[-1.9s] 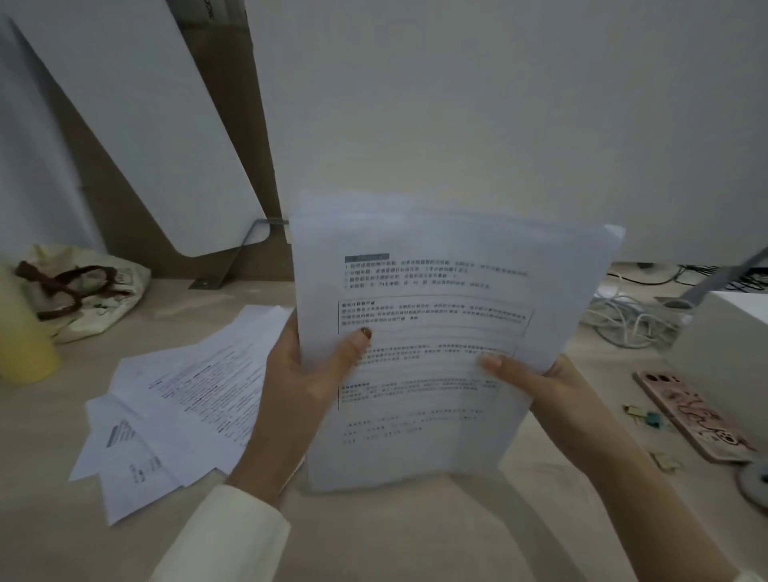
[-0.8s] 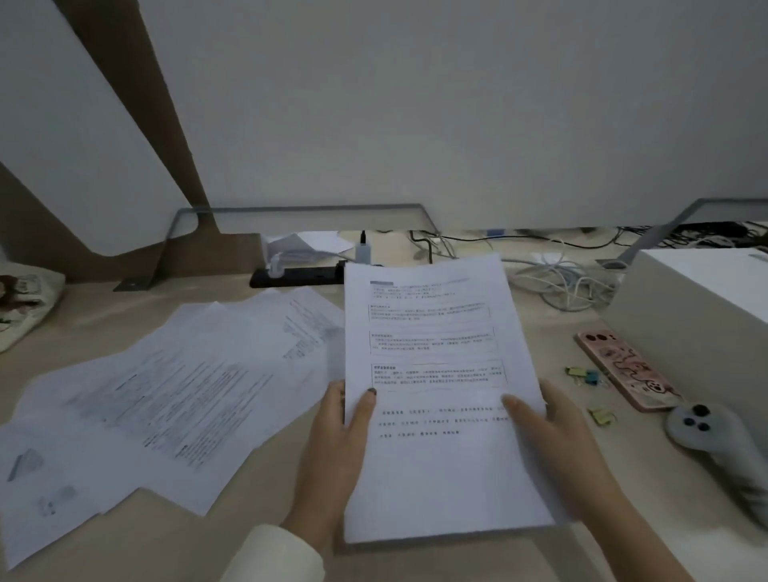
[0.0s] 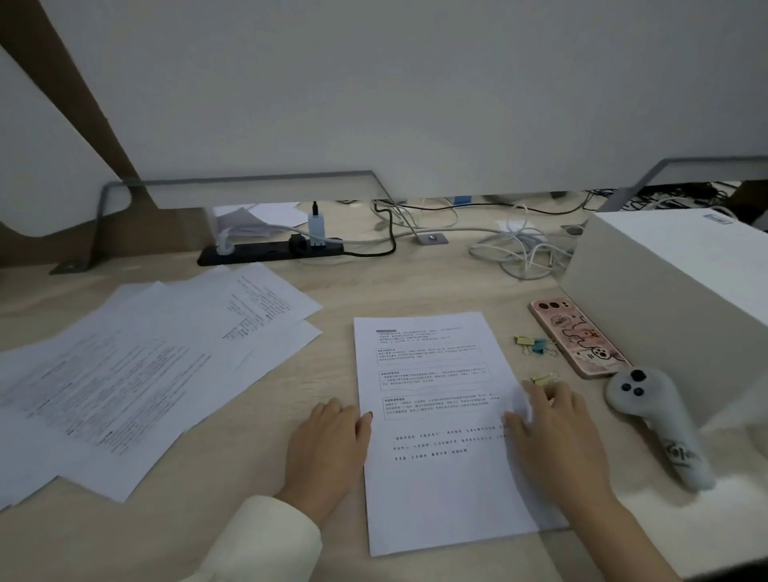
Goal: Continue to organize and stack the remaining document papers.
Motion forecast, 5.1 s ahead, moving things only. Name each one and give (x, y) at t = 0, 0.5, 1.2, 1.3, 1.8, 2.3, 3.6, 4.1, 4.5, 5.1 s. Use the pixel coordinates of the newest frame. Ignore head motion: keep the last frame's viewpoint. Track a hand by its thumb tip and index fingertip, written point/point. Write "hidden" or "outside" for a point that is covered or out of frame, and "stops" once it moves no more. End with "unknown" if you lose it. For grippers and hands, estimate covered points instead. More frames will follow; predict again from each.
stack of printed papers: (442, 420) (105, 388) stops
sheet with dense text: (114, 384) (114, 384) (166, 402) (204, 369) (278, 320) (237, 269) (204, 444) (147, 461) (119, 345) (25, 486)
sheet with dense text and blank back: hidden hidden hidden outside (50, 385) outside outside outside hidden hidden
sheet with boxed text: hidden hidden hidden hidden hidden hidden (23, 330) (23, 330) (55, 344) (94, 361)
left hand: (370, 403)/(352, 435) (141, 403)/(131, 384) (65, 475)/(59, 421) (38, 478)/(45, 422) outside/(20, 471) outside outside outside outside outside
right hand: (508, 404)/(522, 374) (251, 394)/(251, 388) (178, 372)/(199, 377) (210, 334)/(224, 338) (264, 307)/(271, 307) (223, 238)/(219, 238) (186, 341)/(177, 342) (85, 378)/(93, 359) (109, 298)/(102, 295) (97, 455)/(132, 385)

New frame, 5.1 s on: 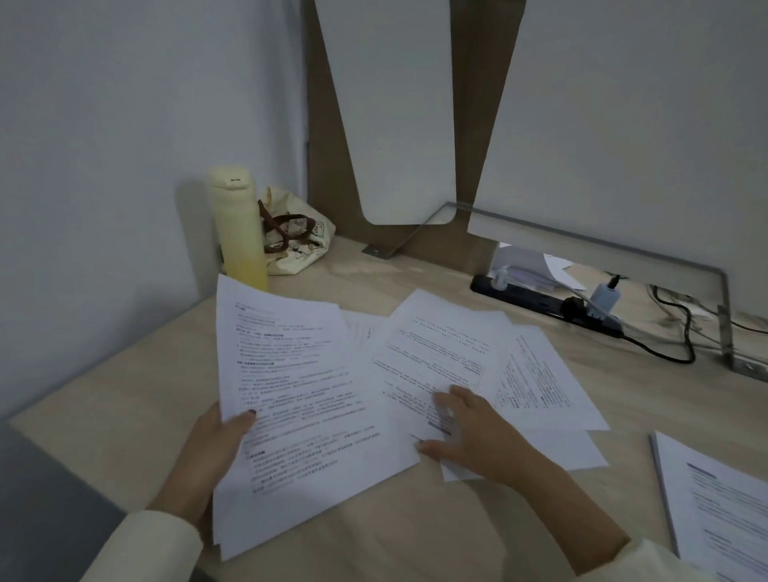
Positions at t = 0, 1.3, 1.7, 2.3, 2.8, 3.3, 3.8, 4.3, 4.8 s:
sheet with dense text: (306, 408) (297, 365) hidden hidden hidden hidden hidden hidden hidden
sheet with boxed text: (434, 360) (367, 478) (351, 438) (360, 447) (349, 447) (349, 445) (352, 458) (304, 398) (303, 410)
sheet with dense text: (534, 374) (534, 374) (534, 374) (485, 373) (484, 375) (493, 367) (456, 498) (387, 509) (378, 538)
left hand: (259, 408)/(262, 385) (316, 436)/(324, 416) (287, 412)/(291, 394) (288, 419)/(269, 367) (266, 429)/(285, 407) (271, 434)/(295, 420) (307, 442)/(326, 426) (321, 441)/(339, 473) (339, 472)/(350, 477)
right hand: (414, 442)/(432, 386) (351, 371)/(342, 349) (457, 406)/(466, 368) (495, 425)/(491, 400) (493, 428)/(492, 404) (514, 439)/(520, 434) (437, 391)/(454, 429) (352, 457)/(339, 482) (337, 458)/(352, 482)

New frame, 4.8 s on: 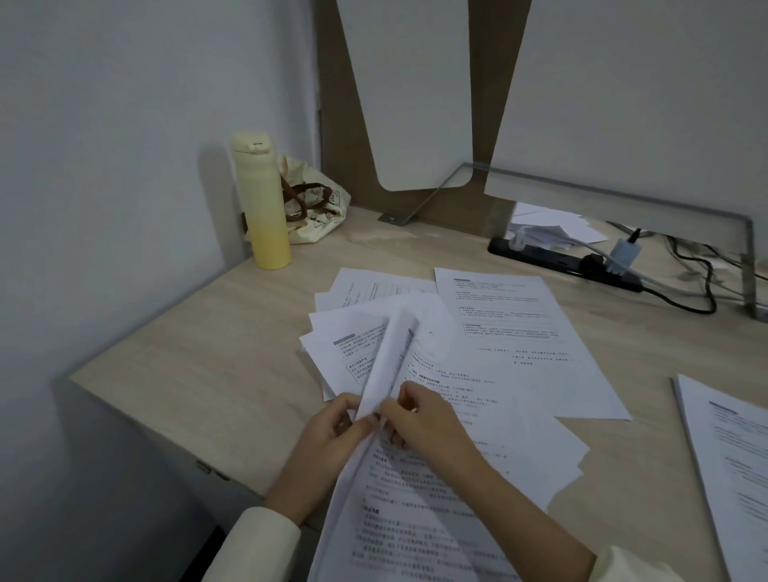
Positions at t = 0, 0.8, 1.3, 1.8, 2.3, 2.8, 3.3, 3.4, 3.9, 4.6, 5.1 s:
sheet with dense text: (420, 462) (424, 427) (432, 444) (413, 425) (421, 428) (416, 432) (448, 535) (447, 538) (451, 538) (441, 551) (358, 427)
sheet with boxed text: (522, 338) (522, 338) (522, 338) (528, 373) (531, 371) (607, 268) (417, 403) (422, 398) (421, 394) (435, 413) (474, 408)
left hand: (377, 410)/(388, 415) (341, 373)/(344, 378) (364, 392)/(345, 357) (339, 385)/(324, 354) (342, 389)/(337, 363) (342, 386)/(328, 344) (338, 360)/(366, 362) (337, 361)/(368, 365) (328, 361)/(367, 371) (359, 390)/(365, 390) (357, 385)/(361, 386)
right hand: (375, 398)/(390, 419) (445, 361)/(441, 342) (484, 389)/(486, 380) (567, 391)/(616, 390) (575, 392)/(588, 406) (695, 313)/(674, 326) (493, 395)/(478, 400) (493, 396)/(477, 400) (494, 397)/(478, 397) (511, 401)/(498, 405) (556, 400)/(540, 390)

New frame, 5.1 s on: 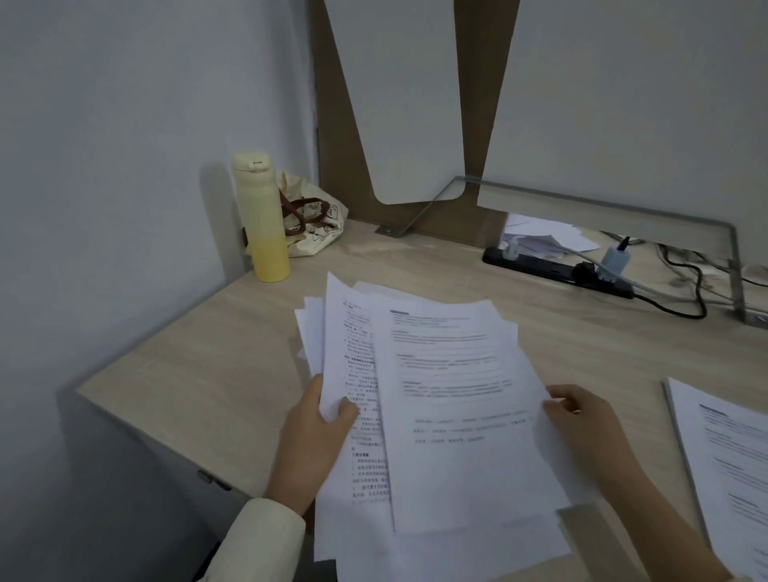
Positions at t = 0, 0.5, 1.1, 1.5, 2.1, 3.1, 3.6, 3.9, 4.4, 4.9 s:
sheet with boxed text: (468, 414) (431, 421) (548, 279) (596, 320) (578, 355) outside (720, 509) (702, 463) stops
small bunch of printed sheets: (374, 295) (374, 295) (374, 295) (374, 295) (374, 295) (374, 295) (374, 295) (485, 358) (444, 392) (417, 384)
left hand: (354, 393)/(357, 393) (360, 392)/(355, 369) (428, 315)/(432, 260) (497, 316)/(499, 260) (485, 356)/(487, 322) (741, 529)/(714, 457) (642, 469)/(620, 418) (517, 391)/(489, 347) (413, 433)/(408, 411) (383, 424)/(365, 362)
right hand: (548, 405)/(533, 395) (511, 417)/(501, 411) (606, 332)/(574, 297) (642, 345)/(621, 305) (625, 387)/(604, 358) outside outside (753, 466)/(764, 436) (499, 374)/(515, 356) (485, 389)/(476, 383)

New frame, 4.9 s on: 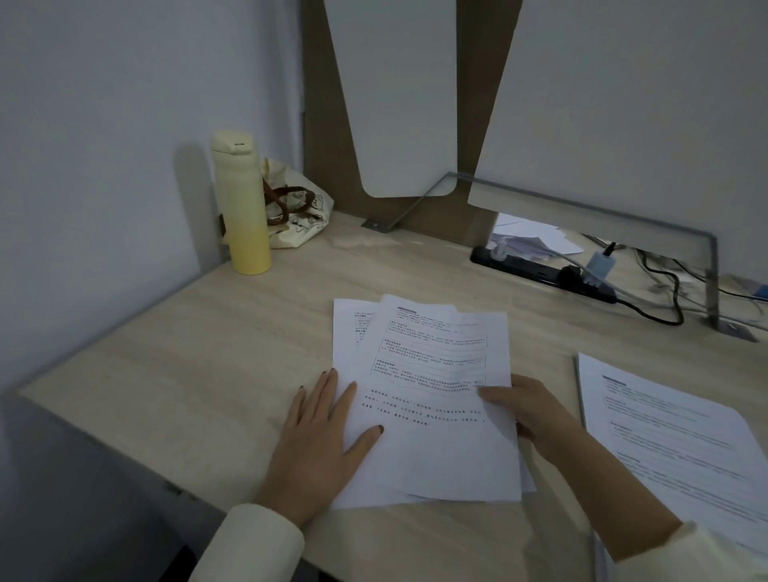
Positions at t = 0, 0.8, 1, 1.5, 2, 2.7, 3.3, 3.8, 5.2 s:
stack of printed papers: (678, 456) (678, 456) (678, 456) (678, 456) outside (686, 497) outside outside outside
small bunch of printed sheets: (426, 402) (442, 397) (437, 386) (596, 427) (595, 482) (570, 459) hidden hidden hidden
left hand: (375, 435)/(353, 364) (381, 431)/(367, 371) (399, 421)/(363, 369) (594, 445)/(593, 408) (633, 465)/(610, 435) (584, 427)/(583, 431) (692, 344)/(697, 303) (654, 372)/(668, 329) outside/(739, 228)
right hand: (477, 395)/(468, 388) (508, 400)/(501, 395) (516, 402)/(499, 377) outside outside (745, 513)/(723, 475) outside outside outside

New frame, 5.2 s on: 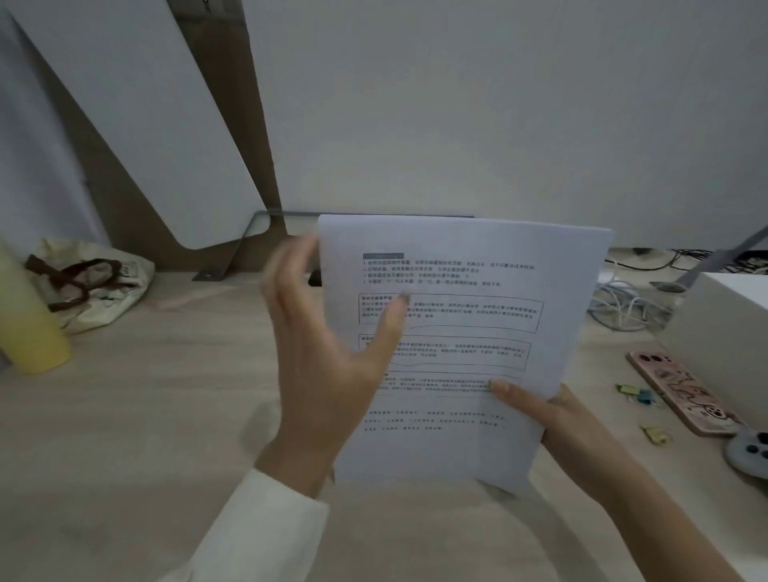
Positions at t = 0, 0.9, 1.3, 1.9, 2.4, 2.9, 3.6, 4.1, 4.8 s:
stack of printed papers: (450, 348) (455, 364) (441, 300) (397, 370) (406, 366) (419, 374) (396, 342) (425, 329) (422, 430)
left hand: (405, 291)/(335, 233) (510, 269)/(500, 239) (389, 189)/(389, 189) (325, 391)/(318, 378) (324, 406)/(316, 388) (296, 376)/(314, 373) (328, 328)/(335, 310) (354, 353)/(354, 328) (353, 415)/(363, 401)
right hand: (494, 383)/(473, 363) (494, 397)/(470, 376) (561, 398)/(538, 376) (464, 395)/(460, 377) (484, 421)/(473, 401) (497, 412)/(482, 400) (499, 394)/(481, 372) (498, 365)/(486, 337) (495, 413)/(477, 402)

